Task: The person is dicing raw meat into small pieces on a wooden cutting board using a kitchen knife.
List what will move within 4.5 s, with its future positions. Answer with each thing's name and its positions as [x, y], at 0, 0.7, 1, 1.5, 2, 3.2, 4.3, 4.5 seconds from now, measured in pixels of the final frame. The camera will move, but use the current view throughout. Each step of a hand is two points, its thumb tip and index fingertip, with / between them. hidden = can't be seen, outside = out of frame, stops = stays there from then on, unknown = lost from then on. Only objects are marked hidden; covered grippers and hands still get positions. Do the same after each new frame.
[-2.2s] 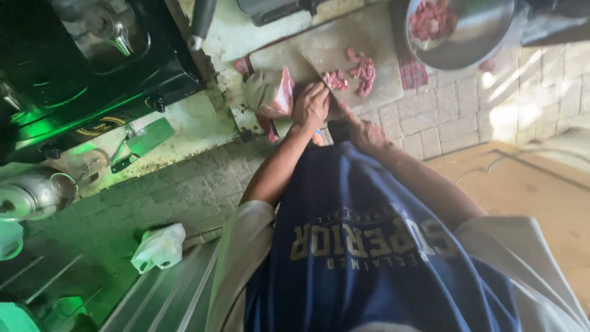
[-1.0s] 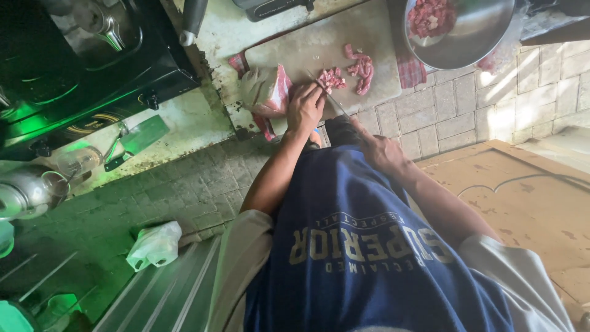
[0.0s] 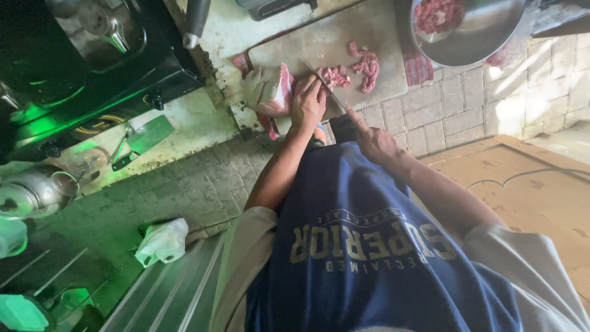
kitchen knife: [336, 98] [329, 89] [354, 96] [349, 103] [353, 100] [351, 102] [340, 110] [336, 106]
left hand: [321, 88]/[322, 82] [325, 91]/[326, 92] [327, 94]/[327, 94] [330, 98]/[327, 94] [330, 104]/[324, 88] [330, 96]/[328, 96] [324, 99]/[323, 91] [325, 98]/[325, 90]
right hand: [361, 135]/[349, 111] [358, 125]/[346, 104] [376, 134]/[369, 107] [374, 144]/[366, 116] [372, 144]/[367, 112] [374, 142]/[369, 118] [372, 143]/[358, 123] [373, 144]/[354, 122]

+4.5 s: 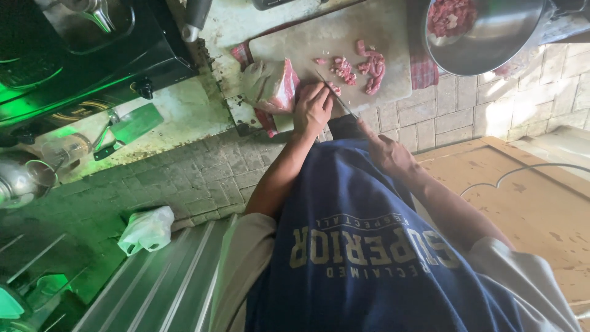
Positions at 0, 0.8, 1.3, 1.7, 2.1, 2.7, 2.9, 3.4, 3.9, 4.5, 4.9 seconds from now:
kitchen knife: [343, 104] [341, 97] [354, 102] [353, 110] [346, 115] [342, 115] [341, 112] [326, 90] [370, 104] [356, 99] [361, 98]
left hand: [330, 95]/[331, 86] [327, 85]/[328, 86] [328, 97]/[326, 93] [326, 92]/[326, 95] [324, 101]/[326, 99] [323, 102]/[325, 97] [323, 100]/[325, 97] [325, 99]/[326, 98] [328, 91]/[322, 54] [333, 87]/[338, 48] [333, 87]/[333, 59]
right hand: [378, 147]/[361, 122] [371, 138]/[354, 110] [379, 147]/[373, 115] [376, 155]/[369, 124] [373, 156]/[362, 129] [371, 157]/[357, 129] [369, 154]/[356, 126] [357, 128]/[341, 101] [378, 149]/[383, 114] [363, 141]/[365, 106] [361, 139]/[367, 104]

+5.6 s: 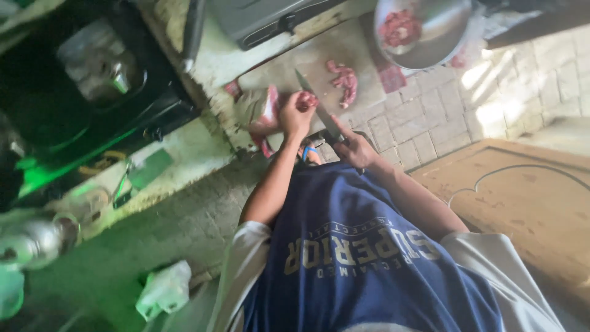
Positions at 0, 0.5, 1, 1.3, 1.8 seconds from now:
kitchen knife: [322, 112] [461, 78] [424, 68] [396, 75] [387, 97]
pile of diced raw meat: [306, 101] [411, 25] [415, 32] stops
left hand: [315, 104]/[305, 91] [413, 36]/[417, 2] [357, 68]/[354, 63] [350, 108]/[354, 98] [338, 88]/[343, 79]
right hand: [335, 148]/[331, 118] [445, 134]/[465, 98] [432, 125]/[439, 89] [413, 127]/[416, 92] [402, 153]/[405, 120]

